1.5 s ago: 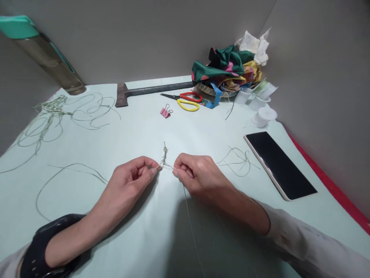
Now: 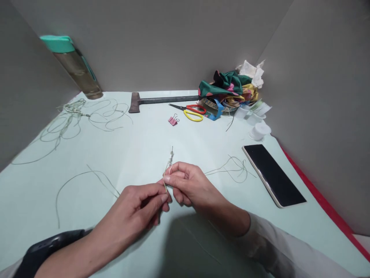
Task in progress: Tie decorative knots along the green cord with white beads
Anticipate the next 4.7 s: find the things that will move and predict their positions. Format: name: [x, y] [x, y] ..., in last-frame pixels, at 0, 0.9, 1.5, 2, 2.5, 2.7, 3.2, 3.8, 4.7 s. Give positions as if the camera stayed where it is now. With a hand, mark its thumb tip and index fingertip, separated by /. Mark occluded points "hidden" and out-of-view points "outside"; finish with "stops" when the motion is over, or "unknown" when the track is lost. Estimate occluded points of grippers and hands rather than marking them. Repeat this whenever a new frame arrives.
left hand: [170, 192]/[166, 212] [170, 181]/[165, 184] [157, 152]/[157, 163] [152, 167]/[142, 175] [166, 173]/[166, 174] [170, 176]/[167, 177] [168, 169]/[162, 176] [169, 167]/[169, 174] [175, 168]/[168, 178]
right hand: [162, 177]/[167, 178] [167, 176]/[172, 176] [168, 177]/[173, 178] [167, 179]/[173, 177] [167, 179]/[172, 177] [168, 182]/[171, 177] [168, 181]/[172, 173] [168, 182]/[170, 176] [170, 187]/[168, 187]

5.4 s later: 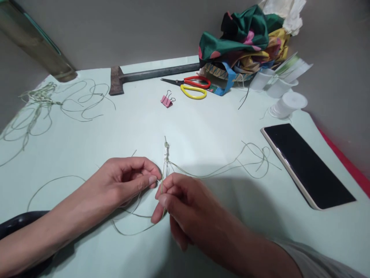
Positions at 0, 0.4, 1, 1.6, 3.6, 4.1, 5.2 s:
left hand: [161, 174]/[155, 189] [157, 176]/[151, 193] [155, 186]/[154, 201] [157, 185]/[151, 203] unknown
right hand: [164, 201]/[159, 201] [162, 211]/[159, 216] [160, 221]/[158, 238] [156, 193]/[160, 199] [169, 205]/[168, 204] [171, 203]/[169, 201] [170, 204]/[167, 200]

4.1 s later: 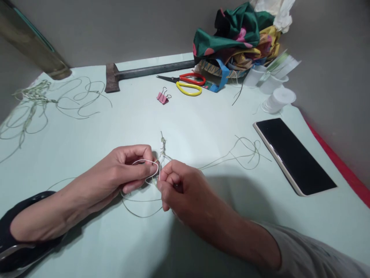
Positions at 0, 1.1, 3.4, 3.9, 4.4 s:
green and white knotted cord with beads: [162, 150] [162, 150] [159, 151] [160, 174] [159, 182]
left hand: [160, 169]/[142, 176] [157, 171]/[155, 172] [103, 95]/[101, 100] unknown
right hand: [168, 194]/[166, 191] [168, 195]/[164, 191] [170, 207]/[166, 203] [152, 231]/[153, 223] outside/[116, 261]

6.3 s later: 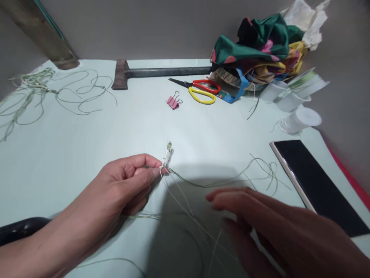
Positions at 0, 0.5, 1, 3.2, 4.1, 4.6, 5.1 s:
left hand: [170, 168]/[164, 183] [165, 166]/[158, 183] [167, 165]/[161, 177] [172, 162]/[169, 163] [175, 173]/[163, 183] [170, 161]/[162, 174] [170, 163]/[162, 177]

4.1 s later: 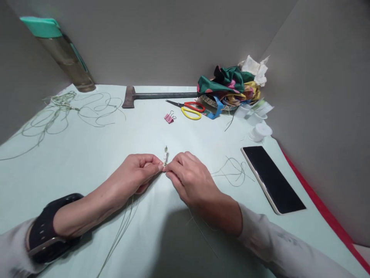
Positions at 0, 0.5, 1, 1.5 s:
right hand: [169, 171]/[167, 176] [170, 167]/[167, 170] [182, 177]/[177, 179] [169, 167]/[167, 170]

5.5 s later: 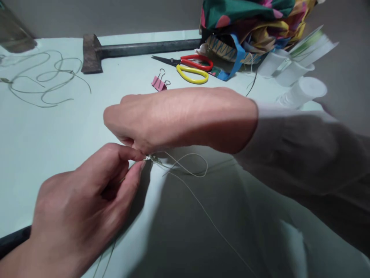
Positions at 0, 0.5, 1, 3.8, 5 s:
green and white knotted cord with beads: [150, 157] [153, 155] [154, 155] [157, 149] [157, 150]

